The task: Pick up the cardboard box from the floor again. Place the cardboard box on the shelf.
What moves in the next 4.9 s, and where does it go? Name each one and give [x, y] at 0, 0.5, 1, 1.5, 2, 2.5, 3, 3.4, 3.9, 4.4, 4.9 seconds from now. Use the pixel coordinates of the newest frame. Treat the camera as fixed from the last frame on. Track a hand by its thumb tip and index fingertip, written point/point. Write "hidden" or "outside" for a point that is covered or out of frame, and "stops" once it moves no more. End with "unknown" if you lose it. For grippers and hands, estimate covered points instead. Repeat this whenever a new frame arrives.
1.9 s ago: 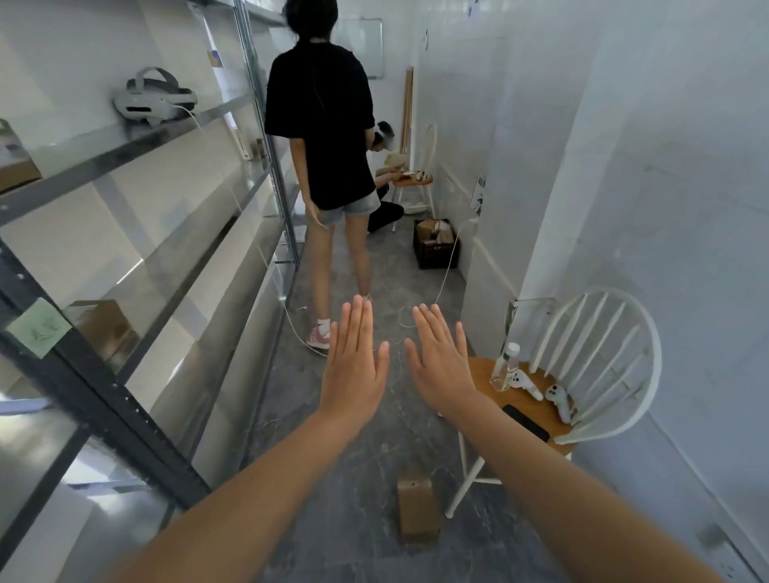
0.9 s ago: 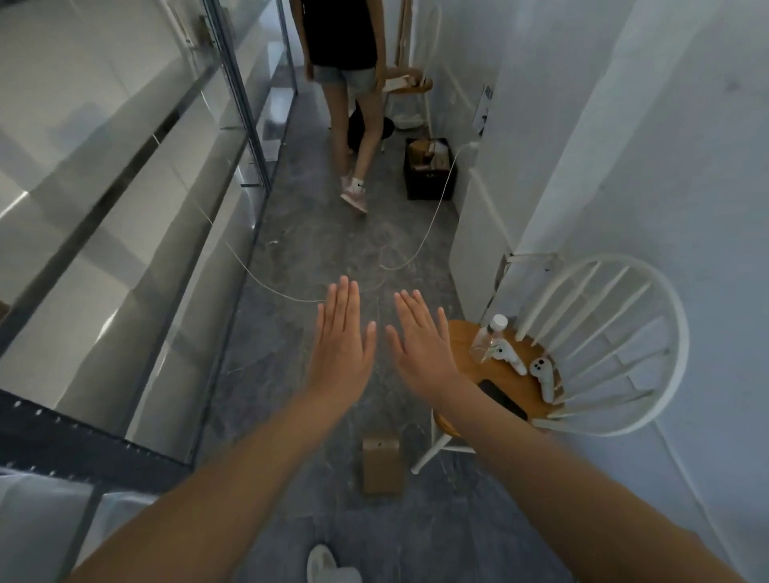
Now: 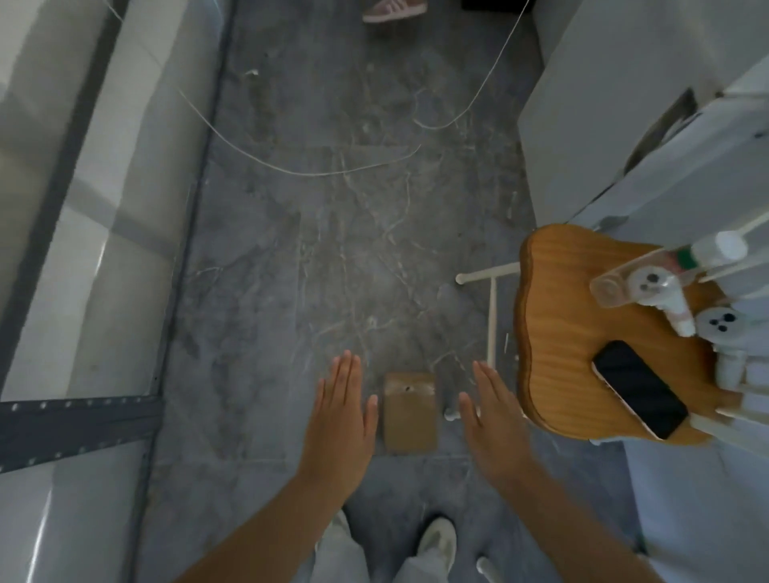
brown cardboard box with green note: [410, 412] [410, 412] [410, 417] [328, 408] [183, 402] hidden hidden hidden hidden hidden hidden
left hand: [376, 393]/[353, 351] [378, 414]/[367, 403] [378, 404]/[384, 412] [273, 403]/[285, 403] [2, 437]/[92, 398] unknown
right hand: [464, 391]/[476, 360] [432, 401]/[438, 388] [435, 404]/[435, 405] [364, 384]/[363, 378] [278, 299]/[272, 273] unknown

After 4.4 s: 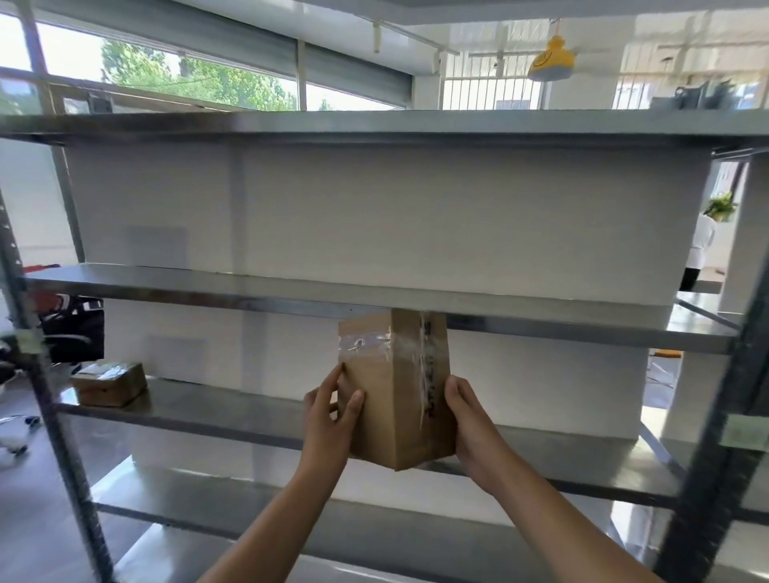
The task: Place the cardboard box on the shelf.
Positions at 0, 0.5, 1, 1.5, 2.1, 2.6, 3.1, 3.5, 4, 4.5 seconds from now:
brown cardboard box with green note: [395, 388] [420, 418] [419, 420] [411, 404] [422, 405] [421, 403] [426, 416] [426, 399] [416, 395] [411, 397]
left hand: [362, 389]/[344, 363] [386, 399]/[397, 384] [377, 407]/[383, 379] [363, 390]/[366, 408] [369, 400]/[377, 379] [372, 394]/[390, 389] [358, 372]/[394, 392] [379, 391]/[386, 385] [358, 398]/[365, 375] [395, 429]/[366, 381]
right hand: [449, 375]/[430, 381] [466, 399]/[433, 413] [468, 390]/[435, 417] [454, 381]/[426, 382] [461, 397]/[443, 399] [459, 378]/[441, 388] [469, 377]/[443, 370] [470, 380]/[448, 379] [452, 390]/[457, 371] [460, 371]/[454, 365]

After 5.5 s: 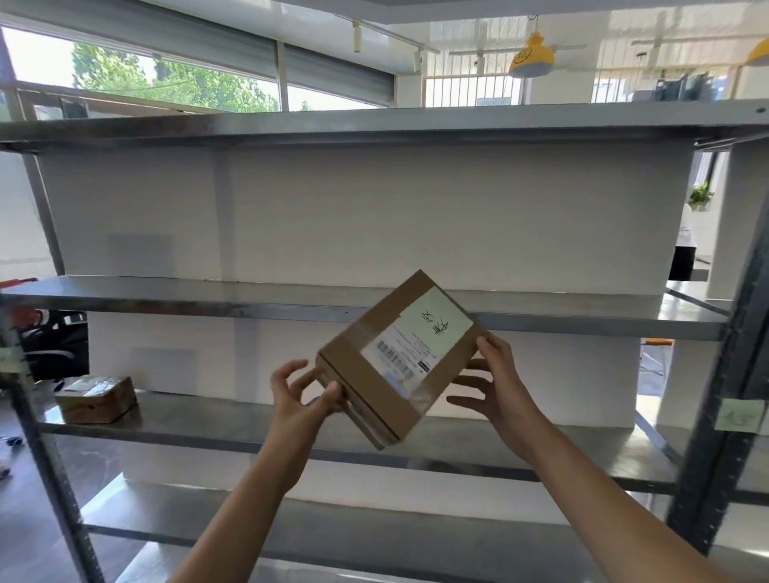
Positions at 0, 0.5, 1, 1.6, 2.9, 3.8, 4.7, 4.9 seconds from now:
brown cardboard box with green note: [400, 358] [396, 326] [384, 316] [332, 421] [8, 470] outside outside outside
left hand: [344, 384]/[315, 359] [317, 330]/[337, 322] [310, 304]/[287, 301] [267, 430]/[278, 416] outside outside outside outside
right hand: [475, 341]/[471, 335] [475, 331]/[463, 324] [487, 315]/[446, 322] [379, 396]/[375, 382] [72, 423]/[56, 413] outside outside outside

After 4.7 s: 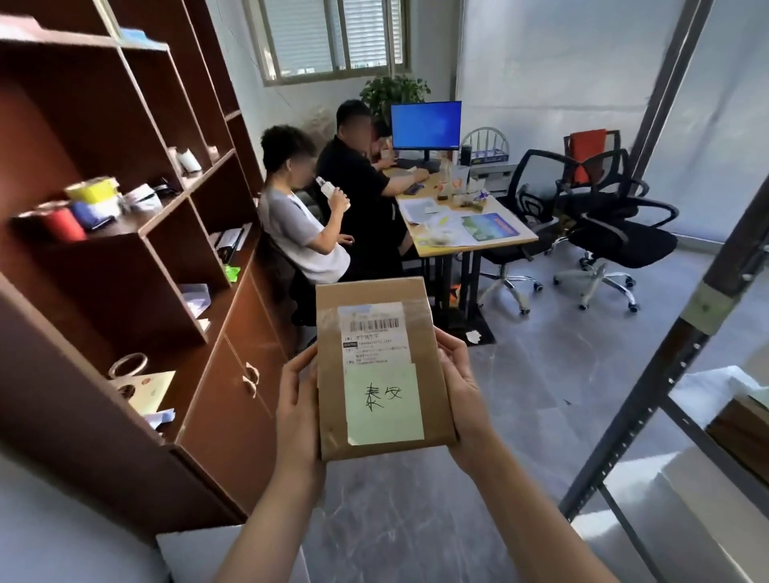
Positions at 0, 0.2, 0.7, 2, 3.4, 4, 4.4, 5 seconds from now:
brown cardboard box with green note: [383, 368] [419, 326] [530, 303] [661, 262] outside outside outside outside
left hand: [317, 360]/[326, 346] [365, 319]/[370, 306] [477, 291]/[485, 280] [617, 237]/[632, 227] outside outside outside outside
right hand: [433, 348]/[423, 331] [465, 312]/[456, 297] [580, 297]/[571, 281] [731, 271]/[734, 252] outside outside outside outside

